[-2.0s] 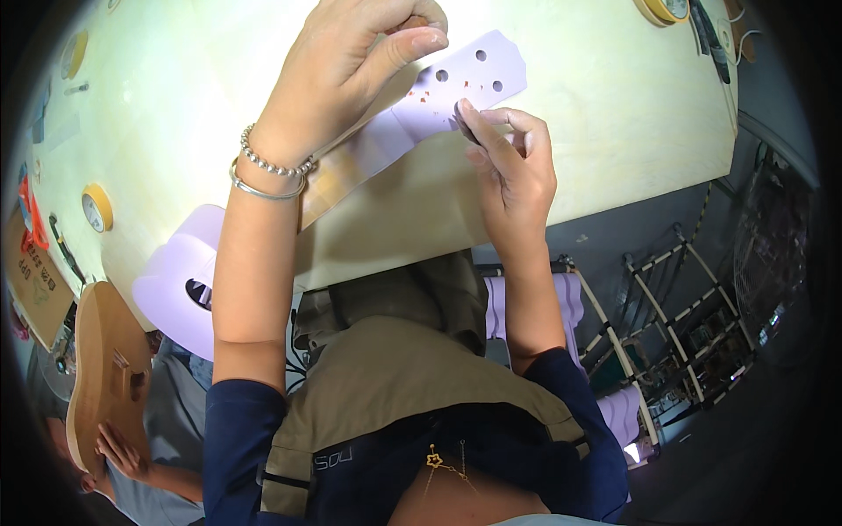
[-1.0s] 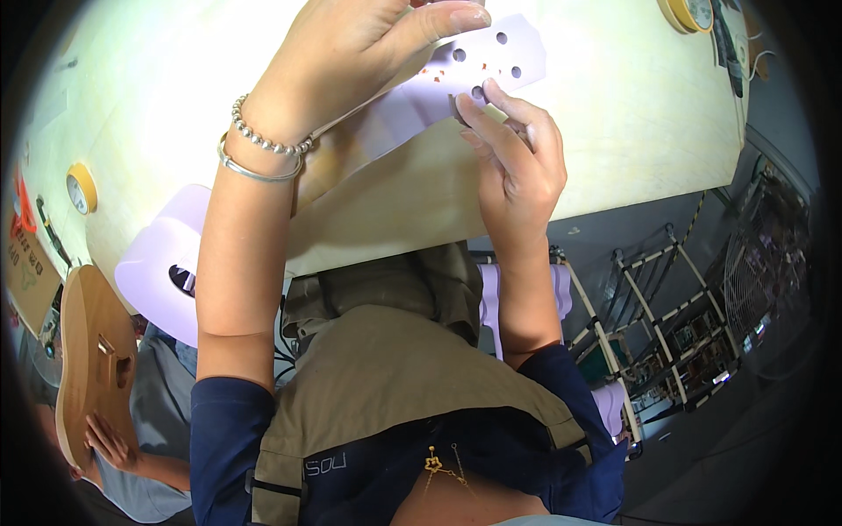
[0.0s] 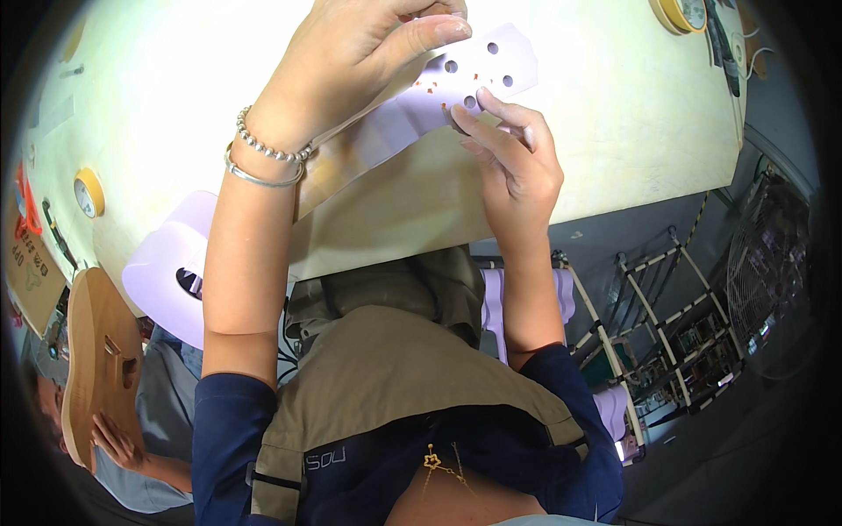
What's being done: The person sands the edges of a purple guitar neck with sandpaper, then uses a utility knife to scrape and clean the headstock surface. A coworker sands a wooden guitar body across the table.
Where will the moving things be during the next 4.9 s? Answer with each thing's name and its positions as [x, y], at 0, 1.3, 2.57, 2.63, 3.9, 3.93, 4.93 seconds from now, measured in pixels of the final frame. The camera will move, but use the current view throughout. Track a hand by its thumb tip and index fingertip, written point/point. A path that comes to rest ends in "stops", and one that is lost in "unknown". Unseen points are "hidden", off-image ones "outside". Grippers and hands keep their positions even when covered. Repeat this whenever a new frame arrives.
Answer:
small dark scraper blade: [457, 120] [483, 79] [494, 84] [494, 84] [479, 75] [479, 74] [483, 67]
left hand: [462, 30]/[440, 34] [427, 8]/[405, 19] [428, 16]/[407, 25] [426, 16]/[406, 25] [434, 18]/[413, 23] [434, 18]/[413, 23] [445, 21]/[416, 25]
right hand: [460, 140]/[459, 112] [484, 96]/[489, 70] [497, 102]/[495, 72] [497, 100]/[497, 69] [487, 92]/[484, 63] stops

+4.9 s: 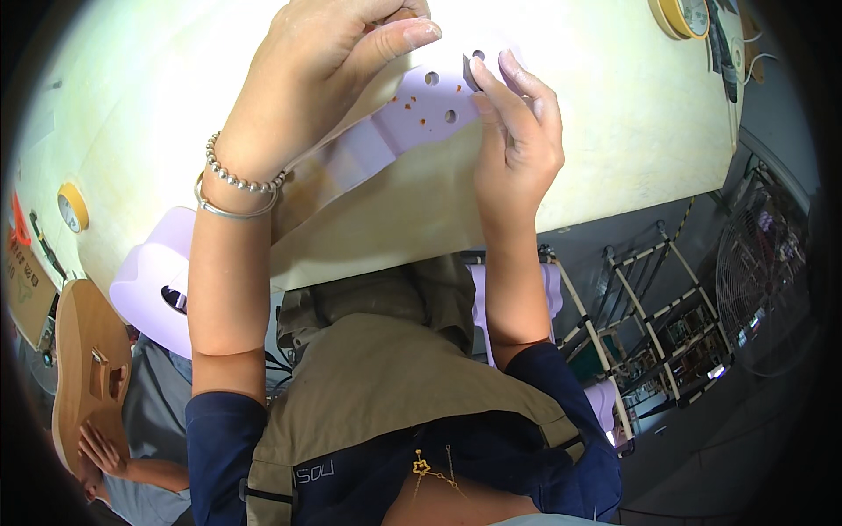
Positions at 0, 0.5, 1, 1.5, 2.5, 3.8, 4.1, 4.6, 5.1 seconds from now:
purple ukulele-sized guitar: [305, 188] [305, 189] [304, 188] [304, 188] [301, 205] [290, 194] stops
small dark scraper blade: [471, 75] [469, 75] [469, 75] [466, 74] [478, 95] [436, 89] [435, 95] [436, 93] [438, 88]
right hand: [478, 98]/[474, 66] [480, 96]/[473, 64] [480, 99]/[471, 68] [479, 95]/[471, 65] [484, 103]/[490, 87] [440, 116]/[440, 82] [443, 120]/[435, 85] [445, 117]/[440, 82] [447, 114]/[438, 80]

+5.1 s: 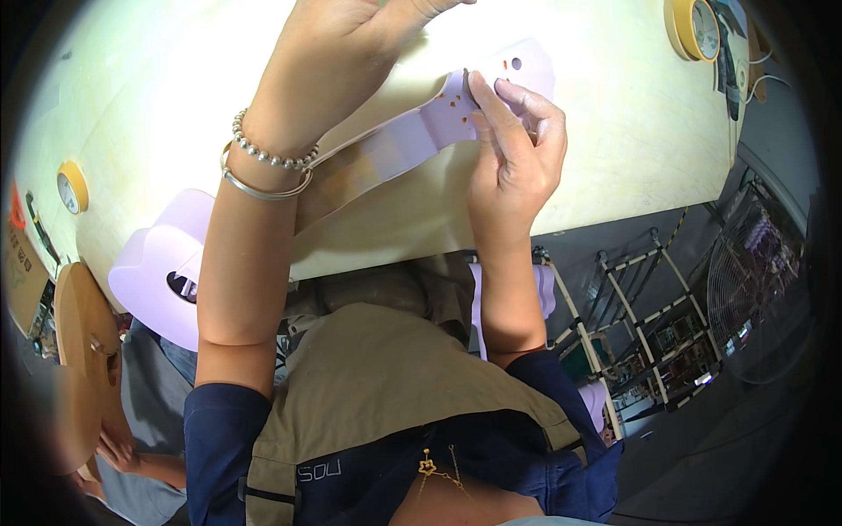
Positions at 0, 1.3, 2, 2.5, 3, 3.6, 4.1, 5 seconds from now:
purple ukulele-sized guitar: [328, 178] [331, 177] [343, 176] [344, 175] [345, 174] [345, 175] [345, 189] [345, 179]
small dark scraper blade: [468, 88] [463, 90] [516, 99] [514, 99] [517, 98] [516, 101] [515, 105] [545, 120]
orange-brown filler stick: hidden hidden hidden hidden hidden hidden [475, 89] [447, 38]
left hand: outside outside/[446, 4] outside/[423, 4] outside/[418, 5] outside/[416, 4] outside/[424, 11] [491, 126]/[485, 97] [478, 77]/[457, 63]
right hand: [474, 114]/[471, 81] [473, 118]/[470, 82] [511, 117]/[525, 91] [512, 118]/[521, 95] [515, 119]/[522, 94] [522, 122]/[529, 97] [518, 104]/[525, 110] [547, 125]/[544, 105]

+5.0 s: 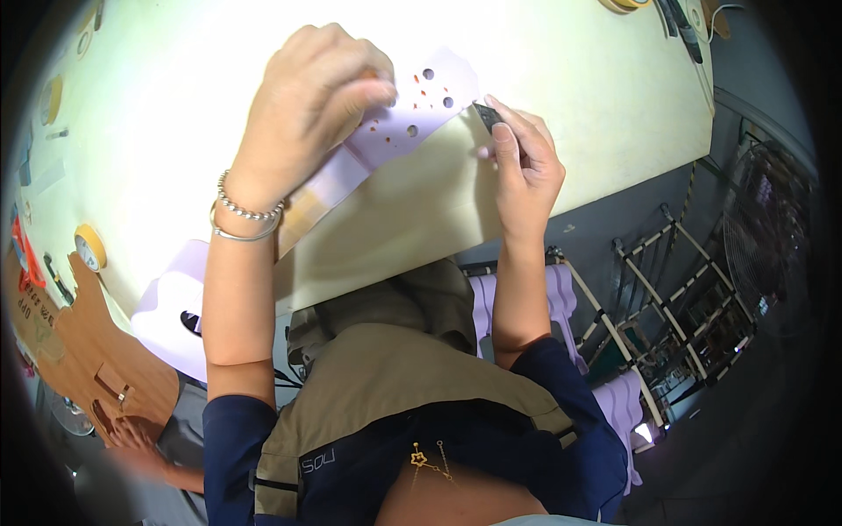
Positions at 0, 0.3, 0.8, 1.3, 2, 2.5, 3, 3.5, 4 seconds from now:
small dark scraper blade: [488, 117] [465, 98] [464, 102] [468, 103] [462, 105] [463, 104] [462, 104] [480, 92] [477, 90]
orange-brown filler stick: [361, 70] [350, 58] [354, 57] [351, 59] [351, 58] [349, 57] [345, 56] [337, 60] [340, 65]
left hand: [395, 97]/[378, 89] [374, 69]/[357, 72] [377, 67]/[361, 72] [368, 66]/[359, 73] [370, 68]/[356, 73] [370, 67]/[353, 73] [363, 65]/[351, 71] [361, 68]/[347, 74] [371, 72]/[353, 78]
right hand: [490, 121]/[483, 103] [470, 116]/[470, 91] [469, 117]/[469, 94] [472, 122]/[471, 95] [473, 121]/[468, 96] [472, 119]/[467, 95] [473, 118]/[465, 96] [486, 111]/[484, 89] [479, 104]/[483, 80]

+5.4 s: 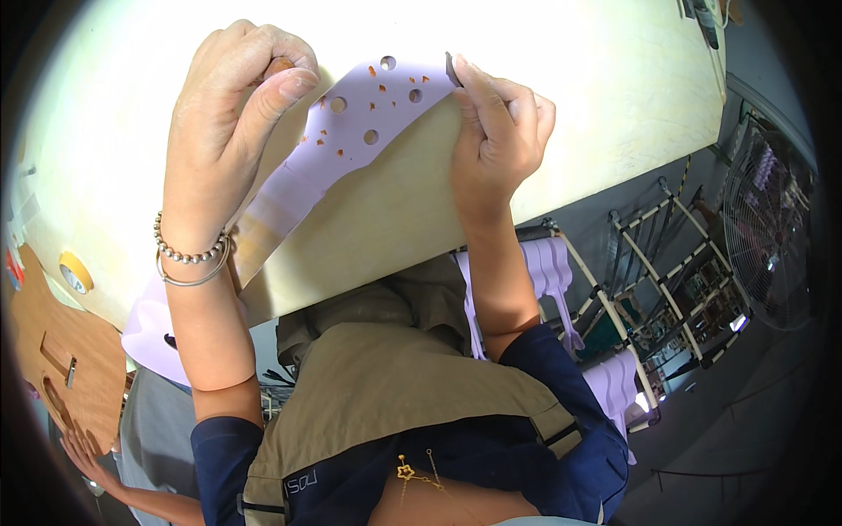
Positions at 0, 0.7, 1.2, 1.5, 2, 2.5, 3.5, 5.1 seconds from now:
small dark scraper blade: [453, 71] [451, 73] [450, 73] [450, 72] [448, 59] [449, 64] [450, 62] [382, 116]
left hand: [316, 70]/[299, 81] [315, 72]/[297, 81] [316, 74]/[298, 82] [317, 73]/[297, 83] [318, 76]/[298, 86] [316, 80]/[296, 85] [328, 82]/[311, 88] [370, 139]/[356, 117]
right hand: [458, 86]/[456, 60] [458, 88]/[452, 62] [453, 88]/[452, 64] [454, 87]/[453, 63] [452, 71]/[449, 48] [460, 76]/[452, 53] [459, 79]/[452, 53] [391, 115]/[403, 111]

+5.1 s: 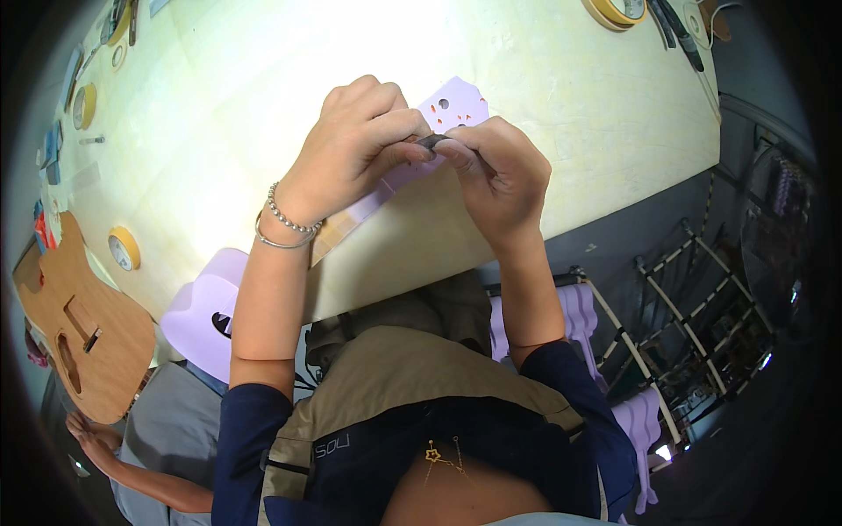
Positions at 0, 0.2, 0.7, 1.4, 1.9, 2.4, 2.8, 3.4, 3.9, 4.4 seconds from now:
small dark scraper blade: [433, 142] [459, 150] [468, 108] stops
left hand: [423, 160]/[413, 143] [426, 163]/[417, 152] [395, 115]/[390, 113] stops
right hand: [439, 142]/[447, 139] [457, 151]/[455, 148] [472, 124]/[472, 99] [472, 127]/[472, 102] [473, 126]/[468, 102] stops

